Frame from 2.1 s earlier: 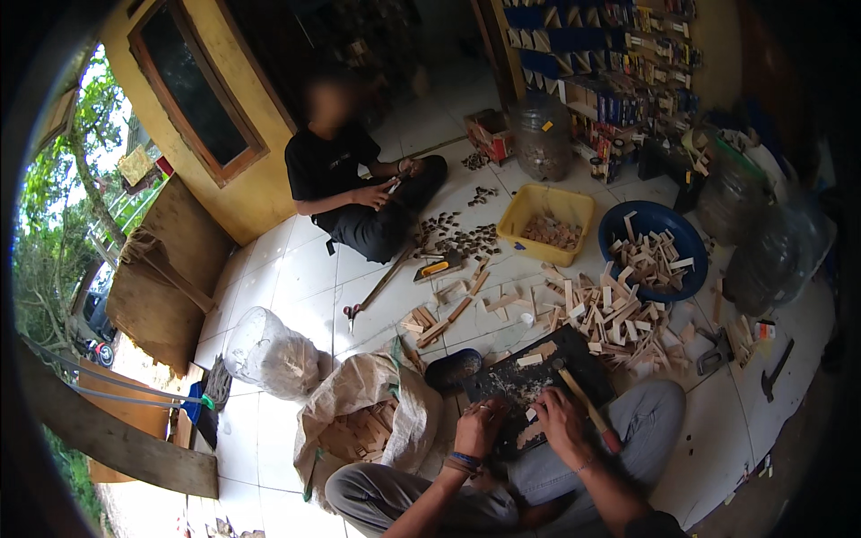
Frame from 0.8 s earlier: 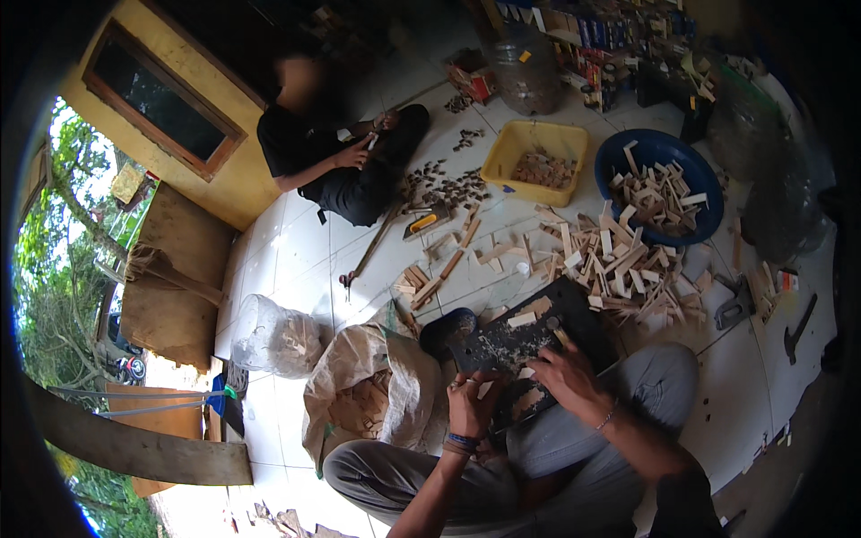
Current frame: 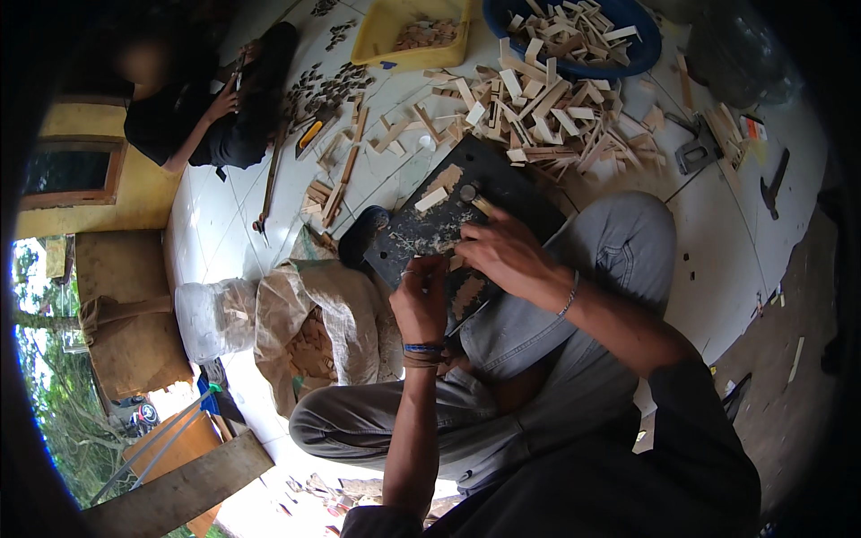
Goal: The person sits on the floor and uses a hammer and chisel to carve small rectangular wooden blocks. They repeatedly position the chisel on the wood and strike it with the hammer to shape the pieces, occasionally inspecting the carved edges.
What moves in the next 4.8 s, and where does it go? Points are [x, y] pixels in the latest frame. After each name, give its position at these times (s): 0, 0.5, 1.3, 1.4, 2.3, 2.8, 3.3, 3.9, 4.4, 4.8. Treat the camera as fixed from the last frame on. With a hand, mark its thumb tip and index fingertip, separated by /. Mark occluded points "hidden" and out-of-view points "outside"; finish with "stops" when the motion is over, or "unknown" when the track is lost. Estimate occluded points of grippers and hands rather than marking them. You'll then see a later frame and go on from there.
wooden-handled hammer with red grip: [491, 213] [491, 213] [491, 213] [491, 213] [511, 277] [503, 269] [502, 273] [498, 225] stops
small pale wooden block: [456, 262] [456, 263] hidden hidden [479, 254] [476, 253] [474, 255] [487, 284] [472, 289] [473, 293]
left hand: [442, 264]/[437, 260] [441, 264]/[437, 262] [443, 272]/[446, 262] [444, 275]/[446, 262] [472, 263]/[442, 253] [472, 263]/[449, 256] [469, 261]/[446, 255] [481, 293]/[469, 284] [317, 502]/[325, 444] outside
right hand: [467, 256]/[471, 254] [466, 258]/[472, 257] [465, 256]/[469, 250] [466, 255]/[471, 247] [555, 308]/[532, 268] [556, 306]/[526, 267] [549, 300]/[521, 264] [493, 295]/[483, 261] [473, 303]/[464, 282] [475, 304]/[467, 284]

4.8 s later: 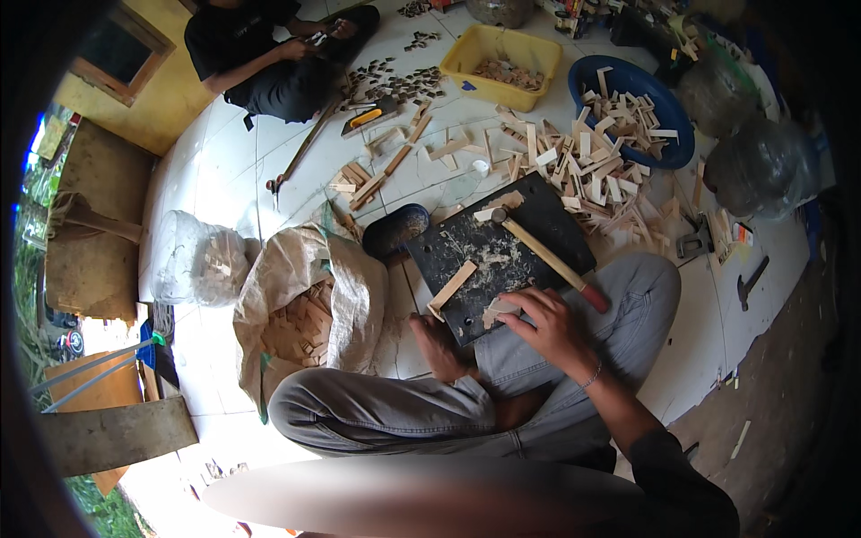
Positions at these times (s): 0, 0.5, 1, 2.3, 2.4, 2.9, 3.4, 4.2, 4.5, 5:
long L-shaped wooden strip: [452, 285] [452, 285] [452, 285] [435, 292] [445, 288] [463, 279] [490, 293] [507, 302] stops
small pale wooden block: [506, 307] [519, 293] [519, 290] hidden hidden [538, 246] [536, 292] stops
right hand: [504, 318]/[503, 297] [516, 305]/[519, 286] [519, 302]/[522, 283] [277, 413]/[251, 395] [273, 421]/[245, 408] [523, 259]/[520, 235] [544, 292]/[541, 288] [540, 278]/[534, 279] stops

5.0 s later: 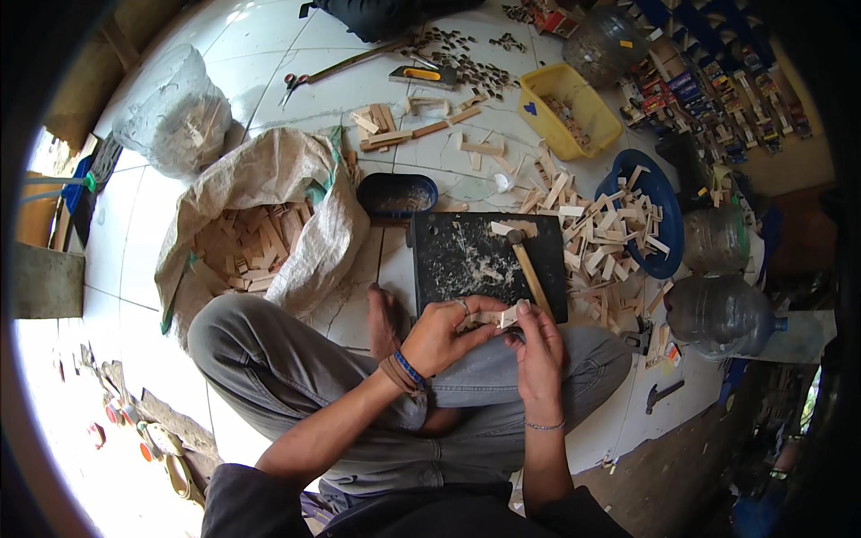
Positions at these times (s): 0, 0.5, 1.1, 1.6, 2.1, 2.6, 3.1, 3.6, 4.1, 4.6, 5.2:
wooden-handled hammer with red grip: [533, 278] [533, 278] [533, 278] [533, 284] [540, 361] [553, 355] [551, 358] [543, 362] [558, 368] [550, 356] [535, 359]
left hand: [495, 332]/[500, 308] [495, 331]/[498, 306] [498, 325]/[500, 311] [494, 327]/[500, 316] [491, 327]/[498, 314] [492, 324]/[501, 314] [497, 324]/[499, 313] [499, 326]/[498, 287] [496, 324]/[488, 292] stops
right hand: [524, 306]/[516, 305] [523, 305]/[517, 305] [519, 301]/[515, 303] [534, 312]/[552, 296] [552, 397]/[559, 359] [555, 397]/[567, 364] [548, 396]/[560, 364] [543, 401]/[552, 367] [551, 403]/[560, 371] [548, 401]/[561, 371] [547, 406]/[564, 379]

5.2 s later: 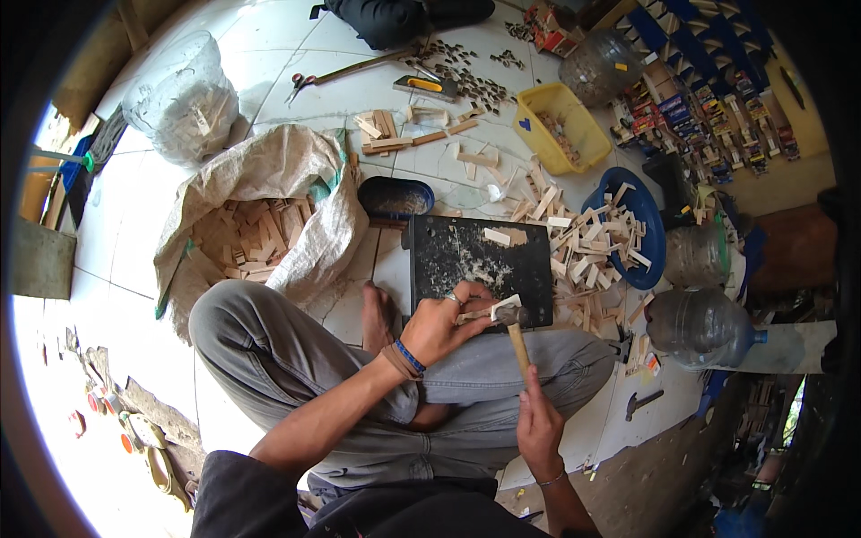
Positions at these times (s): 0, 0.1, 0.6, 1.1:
wooden-handled hammer with red grip: [522, 358] [550, 367] [524, 357] [521, 306]
long L-shaped wooden strip: [472, 315] [471, 314] [474, 315] [457, 291]
small pale wooden block: [506, 305] [505, 307] [501, 311] [457, 246]
left hand: [489, 322]/[480, 293] [489, 323]/[480, 293] [489, 324]/[480, 294] [453, 279]/[444, 250]
right hand: [533, 404]/[550, 377] [534, 403]/[552, 375] [523, 401]/[535, 369] [512, 348]/[527, 319]

